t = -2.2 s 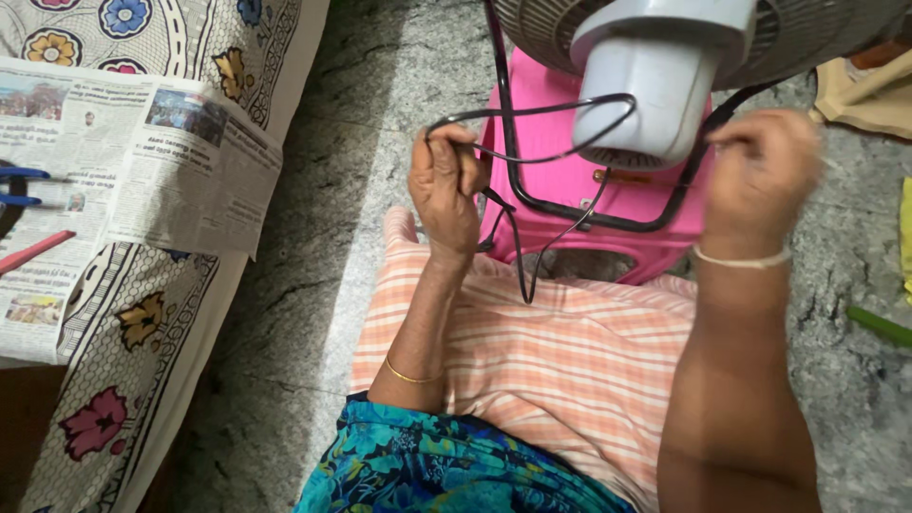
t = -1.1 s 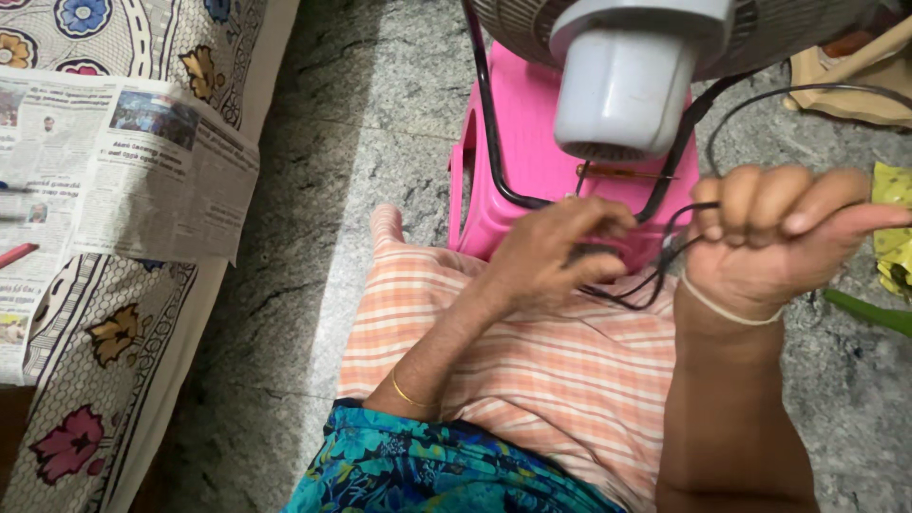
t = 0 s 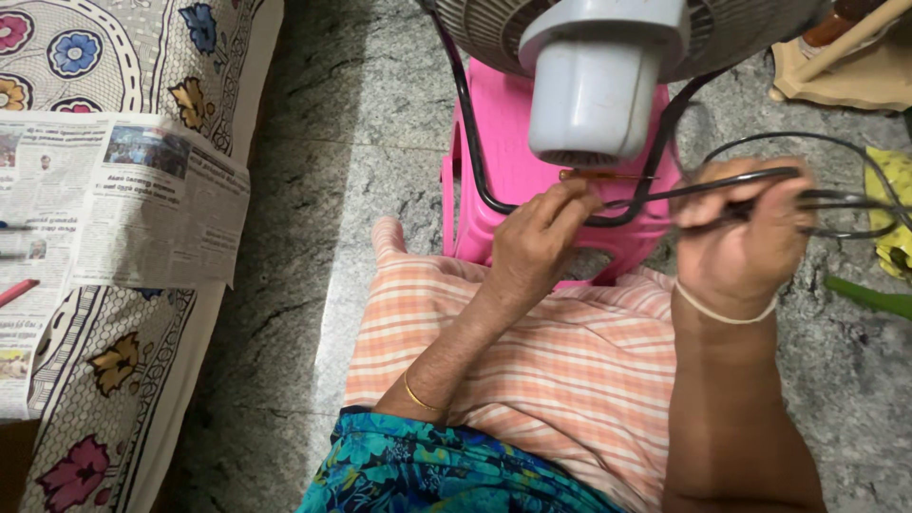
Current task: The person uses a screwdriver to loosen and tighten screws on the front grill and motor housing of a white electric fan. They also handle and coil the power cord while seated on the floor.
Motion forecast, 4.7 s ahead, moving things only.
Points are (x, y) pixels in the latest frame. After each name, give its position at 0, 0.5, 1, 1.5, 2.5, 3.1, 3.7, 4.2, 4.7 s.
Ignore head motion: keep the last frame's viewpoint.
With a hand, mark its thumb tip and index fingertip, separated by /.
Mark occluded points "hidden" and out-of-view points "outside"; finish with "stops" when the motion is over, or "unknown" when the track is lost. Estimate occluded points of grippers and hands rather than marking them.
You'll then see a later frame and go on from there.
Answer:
black power cord: (762, 185) (761, 188) (744, 220) (611, 228) (505, 198) (505, 219) (543, 203) (506, 220) (507, 185)
left hand: (579, 220)/(595, 197) (615, 236)/(599, 194) (596, 215)/(582, 204) (577, 188)/(589, 167) (463, 171)/(488, 167) (442, 151)/(478, 158) (598, 234)/(556, 156) (470, 153)/(491, 141) (499, 155)/(509, 125)
right hand: (799, 192)/(737, 211) (845, 202)/(779, 222) (870, 215)/(793, 242) (589, 212)/(594, 203) (549, 200)/(548, 189) (572, 238)/(575, 197) (558, 203)/(572, 183) (537, 253)/(546, 196) (522, 218)/(532, 183)

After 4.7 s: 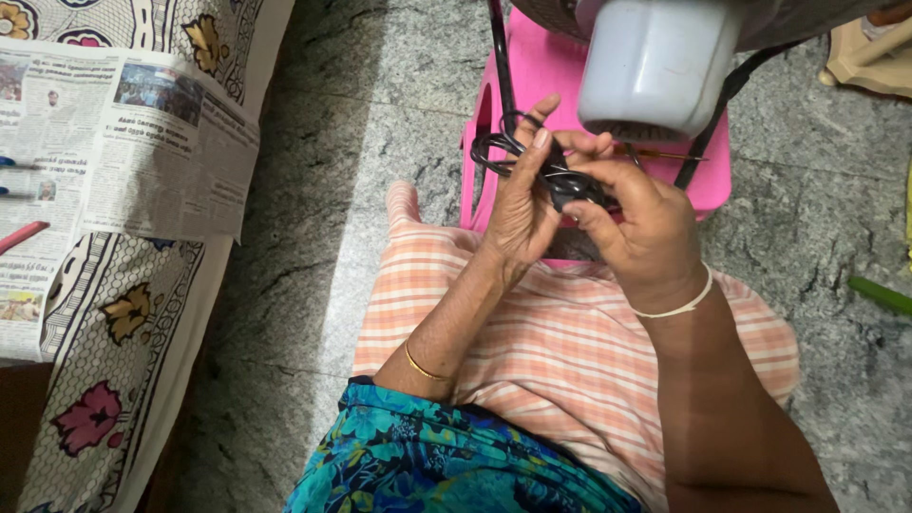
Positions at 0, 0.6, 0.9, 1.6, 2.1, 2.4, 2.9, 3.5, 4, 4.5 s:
black power cord: (549, 168) (544, 170) (597, 195) (527, 160) (542, 160) (562, 170) (557, 158) (700, 222) (692, 212) (666, 211)
left hand: (543, 133)/(555, 101) (544, 129)/(559, 110) (626, 213)/(628, 148) (536, 119)/(543, 123) (584, 164)/(557, 114) (587, 183)/(586, 127) (579, 157)/(556, 108) (679, 276)/(639, 158) (675, 252)/(662, 169) (638, 238)/(653, 205)
right hand: (566, 206)/(581, 168) (613, 183)/(628, 172) (617, 185)/(632, 177) (533, 247)/(571, 147) (573, 222)/(565, 183) (574, 224)/(553, 204) (566, 228)/(614, 161) (754, 203)/(752, 166) (731, 182)/(717, 145) (695, 206)/(676, 151)

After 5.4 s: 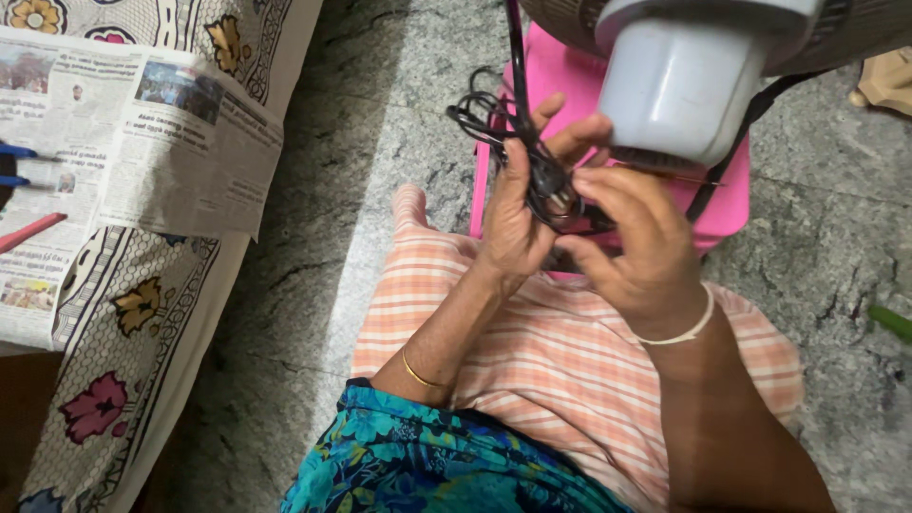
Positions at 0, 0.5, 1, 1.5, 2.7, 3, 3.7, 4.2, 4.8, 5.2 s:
black power cord: (530, 160) (525, 145) (530, 151) (531, 174) (534, 199) (553, 191) (532, 164) (543, 194) (575, 205) (558, 230)
left hand: (505, 143)/(555, 104) (526, 152)/(546, 98) (523, 168)/(561, 93) (524, 164)/(560, 94) (558, 179)/(553, 150) (571, 180)/(578, 152) (550, 178)/(565, 124) (549, 188)/(588, 119) (570, 184)/(597, 166) (576, 200)/(593, 178)
right hand: (558, 239)/(584, 187) (596, 202)/(591, 192) (589, 227)/(619, 172) (579, 224)/(605, 171) (595, 235)/(620, 192) (615, 225)/(637, 201) (599, 220)/(609, 207) (618, 220)/(641, 184) (679, 194)/(675, 199) (621, 205)/(629, 192)

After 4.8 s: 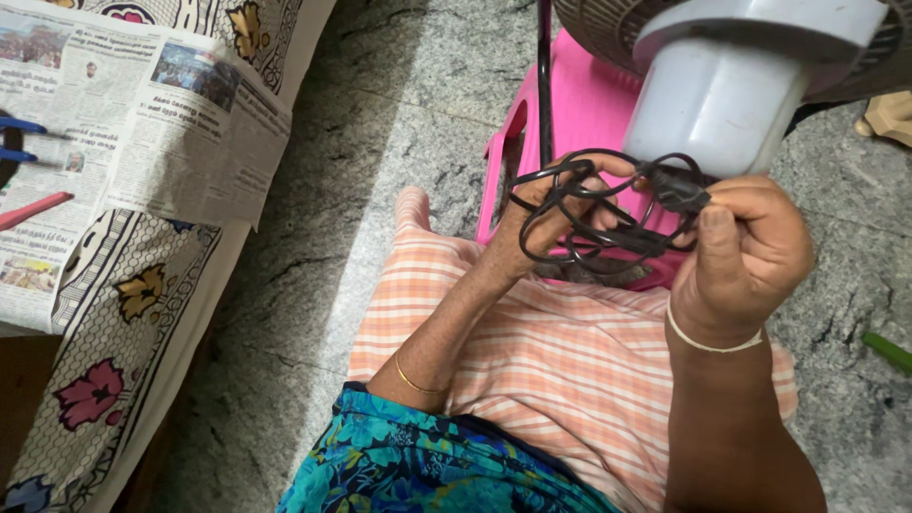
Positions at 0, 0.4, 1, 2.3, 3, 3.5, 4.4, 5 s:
black power cord: (598, 211) (579, 235) (573, 242) (565, 203) (511, 193) (628, 184) (526, 170) (529, 163)
yellow-handled screwdriver: hidden hidden hidden (682, 191) (682, 191) (683, 186) (685, 181) (813, 158)
left hand: (595, 189)/(620, 173) (600, 206)/(617, 185) (604, 198)/(615, 185) (555, 188)/(592, 123) (525, 134)/(535, 122) (612, 207)/(604, 134) (556, 139)/(566, 138) (545, 128)/(583, 132)
right hand: (710, 207)/(703, 211) (649, 214)/(657, 201) (630, 234)/(656, 196) (576, 217)/(577, 196) (529, 266)/(536, 216) (630, 203)/(647, 186) (688, 208)/(672, 168) (798, 177)/(807, 168)

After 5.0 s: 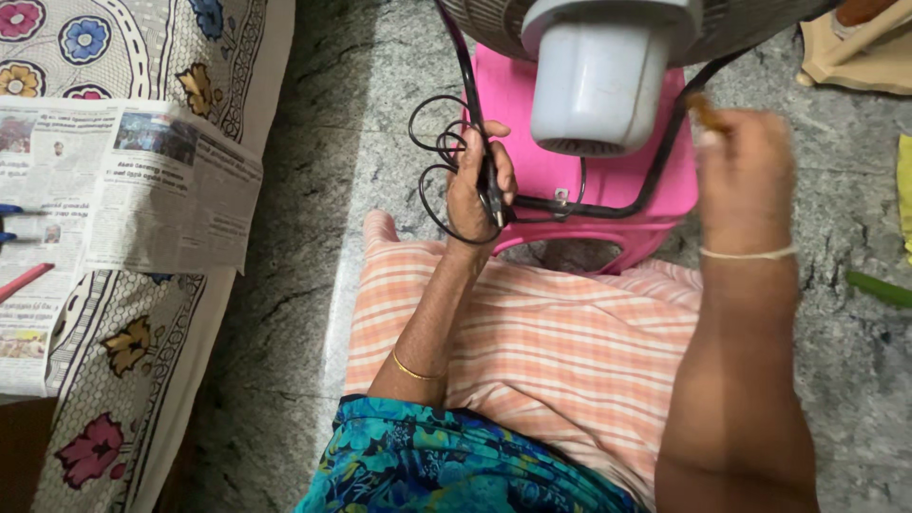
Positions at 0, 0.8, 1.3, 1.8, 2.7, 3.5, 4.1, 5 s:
black power cord: (463, 168) (491, 184) (478, 177) (467, 176) (471, 177) (479, 185) (467, 184) (490, 183)
yellow-handled screwdriver: (708, 117) (596, 194) (576, 189) (625, 194) (602, 208) (557, 205) (734, 201) (748, 141)
left hand: (468, 134)/(506, 131) (484, 150)/(545, 152) (492, 145)/(514, 139) (479, 145)/(492, 132) (490, 143)/(497, 142) (473, 153)/(504, 134) (494, 150)/(510, 158) (512, 148)/(529, 146)
right hand: (707, 137)/(713, 128) (577, 204)/(581, 197) (560, 193)/(571, 181) (628, 202)/(613, 194) (583, 221)/(587, 210) (540, 209)/(544, 182) (765, 246)/(753, 174) (761, 136)/(758, 137)

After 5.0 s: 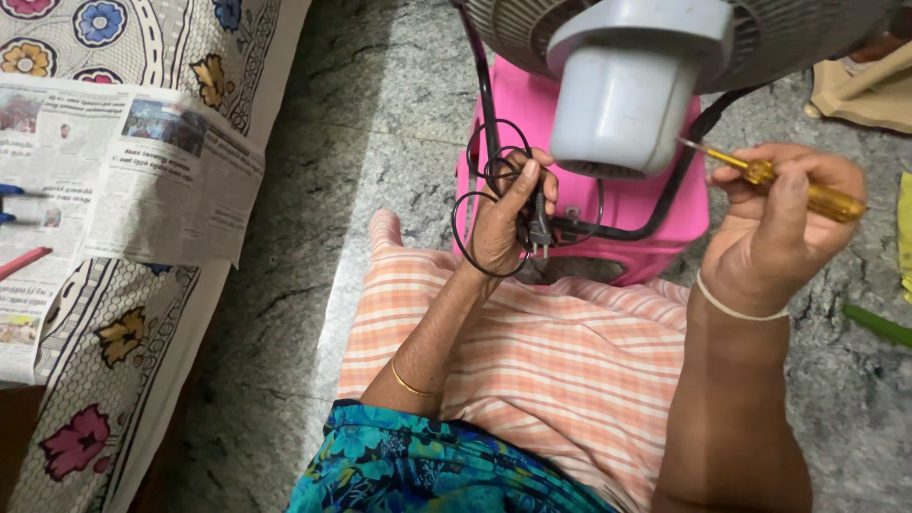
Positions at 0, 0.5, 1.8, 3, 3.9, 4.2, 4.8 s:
black power cord: (506, 197) (512, 194) (509, 200) (507, 203) (507, 200) (502, 199) (539, 149)
yellow-handled screwdriver: (777, 181) (782, 160) (727, 151) (675, 131) (697, 117) (647, 123) (715, 104)
left hand: (531, 164)/(548, 163) (536, 165)/(547, 168) (531, 168)/(540, 166) (524, 169)/(532, 166) (522, 167)/(531, 164) (526, 169)/(536, 163) (585, 100)/(593, 100)
right hand: (789, 176)/(785, 176) (800, 154)/(795, 156) (700, 143)/(725, 134) (636, 134)/(658, 125) (654, 99)/(672, 99) (622, 129)/(634, 113) (682, 111)/(705, 94)

